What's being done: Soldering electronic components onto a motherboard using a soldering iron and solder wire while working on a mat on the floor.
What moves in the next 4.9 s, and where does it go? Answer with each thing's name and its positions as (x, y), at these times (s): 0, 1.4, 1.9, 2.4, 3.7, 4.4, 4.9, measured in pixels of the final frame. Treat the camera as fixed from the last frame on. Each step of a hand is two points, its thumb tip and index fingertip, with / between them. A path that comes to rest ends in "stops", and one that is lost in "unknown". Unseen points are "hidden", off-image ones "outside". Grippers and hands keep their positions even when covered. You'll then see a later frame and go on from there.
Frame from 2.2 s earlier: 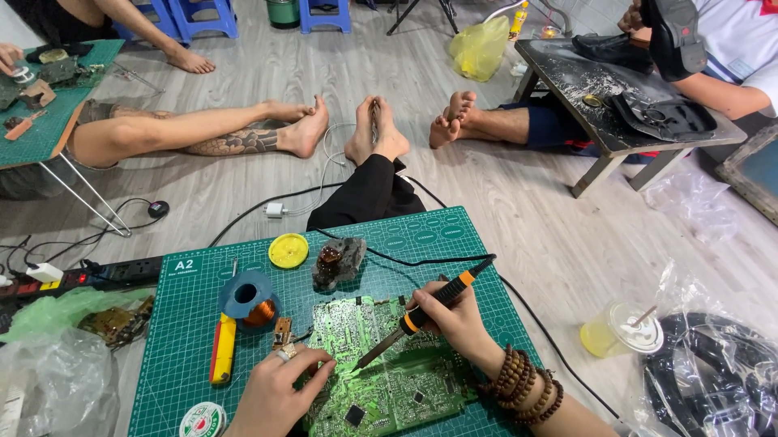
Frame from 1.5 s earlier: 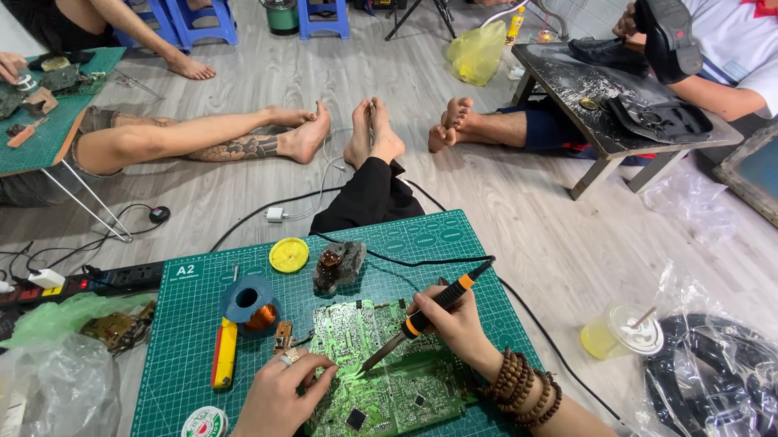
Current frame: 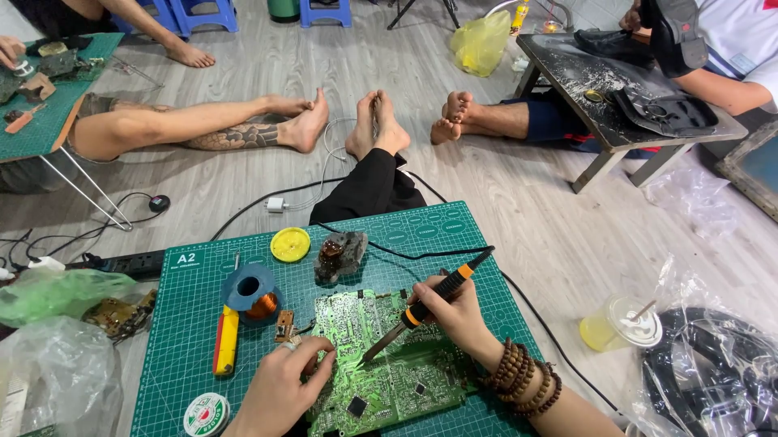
black and orange soldering iron: (428, 306) (439, 299) (444, 294) (442, 291) stops
left hand: (328, 364)/(330, 356) (336, 356)/(339, 346) (340, 363)/(341, 356) (338, 365)/(339, 356) (335, 357)/(337, 348) (335, 344)/(339, 341) (331, 342)/(336, 337)
right hand: (417, 289)/(412, 301) (431, 285)/(423, 296) (439, 276)/(430, 289) (439, 274)/(429, 289) (438, 272)/(431, 287) (440, 270)/(437, 291) (442, 268)/(437, 288)

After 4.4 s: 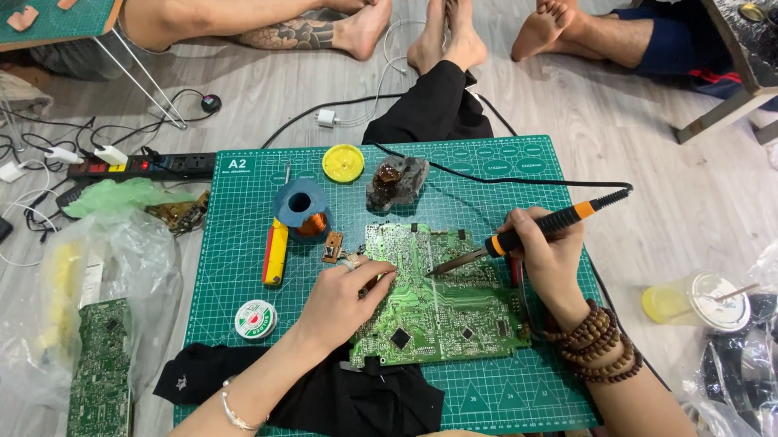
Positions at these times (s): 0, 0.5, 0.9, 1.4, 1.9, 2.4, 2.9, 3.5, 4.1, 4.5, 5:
black and orange soldering iron: (518, 235) (521, 233) (520, 231) (517, 240) (516, 234) (516, 231) (518, 231) (523, 228) (516, 236) (499, 245) (497, 257)
left hand: (390, 275)/(395, 272) (387, 272)/(392, 268) (385, 270)/(391, 268) (368, 261)/(369, 260) (365, 269)/(365, 261) (365, 266)/(366, 265) (361, 258)/(361, 252) (369, 271)/(370, 268) (371, 268)/(373, 263) (367, 273)/(372, 267) (361, 274)/(360, 266)
right hand: (517, 213)/(507, 235) (521, 211)/(509, 233) (521, 209)/(510, 233) (499, 224)/(493, 233) (510, 218)/(502, 229) (515, 210)/(503, 226) (516, 209)/(503, 227) (519, 211)/(505, 224) (511, 215)/(501, 233) (490, 230)/(484, 234) (489, 248)/(482, 245)

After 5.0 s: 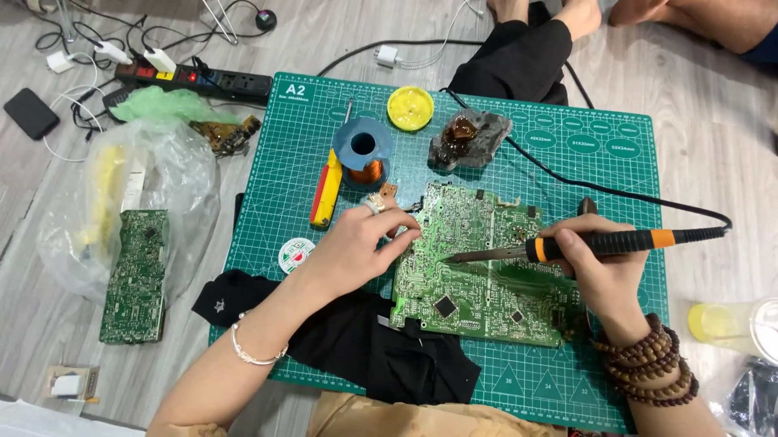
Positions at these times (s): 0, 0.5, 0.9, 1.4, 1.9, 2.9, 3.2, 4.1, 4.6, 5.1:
black and orange soldering iron: (566, 246) (564, 247) (563, 247) (560, 246) (560, 245) (560, 245) (552, 241) (547, 240) stops
left hand: (413, 238)/(414, 230) (417, 247)/(413, 243) (420, 252)/(416, 248) (420, 253)/(418, 247) (420, 250)/(419, 246) (418, 248)/(419, 249) (416, 248)/(417, 246) (416, 255)/(417, 250) stops
right hand: (559, 235)/(551, 230) (556, 237)/(547, 234) (552, 237)/(545, 233) (551, 237)/(543, 235) (550, 235)/(541, 232) (551, 230)/(538, 234) (538, 228)/(529, 233) (534, 233)/(526, 230) stops

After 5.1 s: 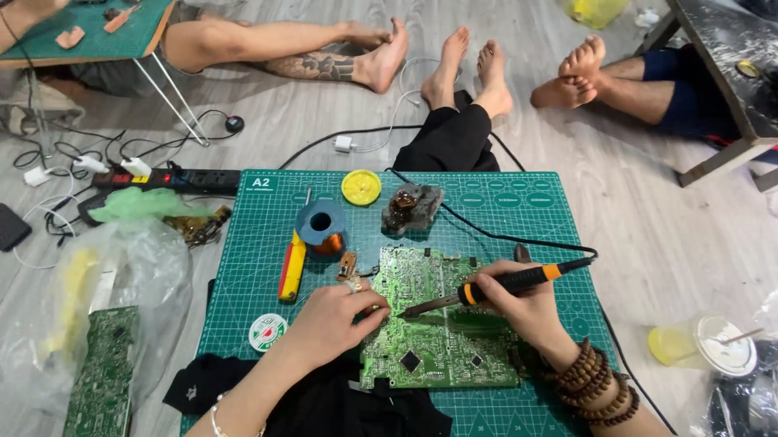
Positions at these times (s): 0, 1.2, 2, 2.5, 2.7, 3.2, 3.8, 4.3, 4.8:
black and orange soldering iron: (490, 288) (494, 290) (494, 289) (493, 291) (494, 291) (494, 291) (493, 284) (502, 280) (505, 277)
right hand: (479, 284)/(472, 281) (483, 277)/(472, 281) (482, 277)/(473, 283) (481, 279)/(472, 282) (482, 278)/(473, 282) (483, 278)/(473, 284) (479, 277)/(473, 283) (494, 270)/(485, 274) (500, 265)/(490, 271)

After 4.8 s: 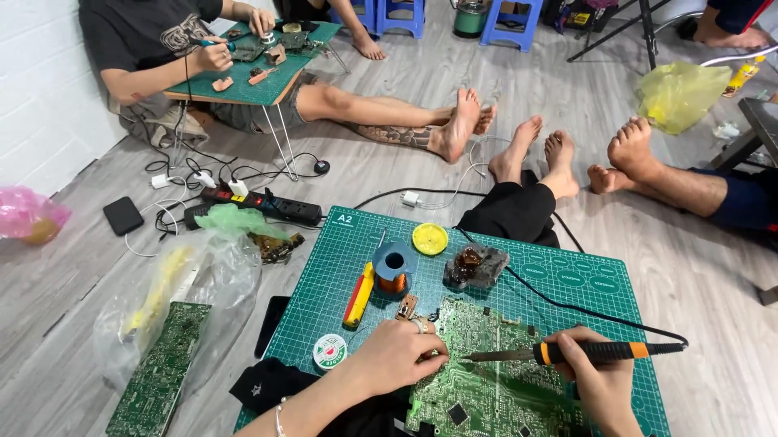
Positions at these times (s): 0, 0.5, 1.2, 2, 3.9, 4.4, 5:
black and orange soldering iron: (566, 352) (571, 354) (558, 361) stops
right hand: (562, 338)/(550, 342) (564, 342)/(554, 343) (552, 351)/(543, 348) stops

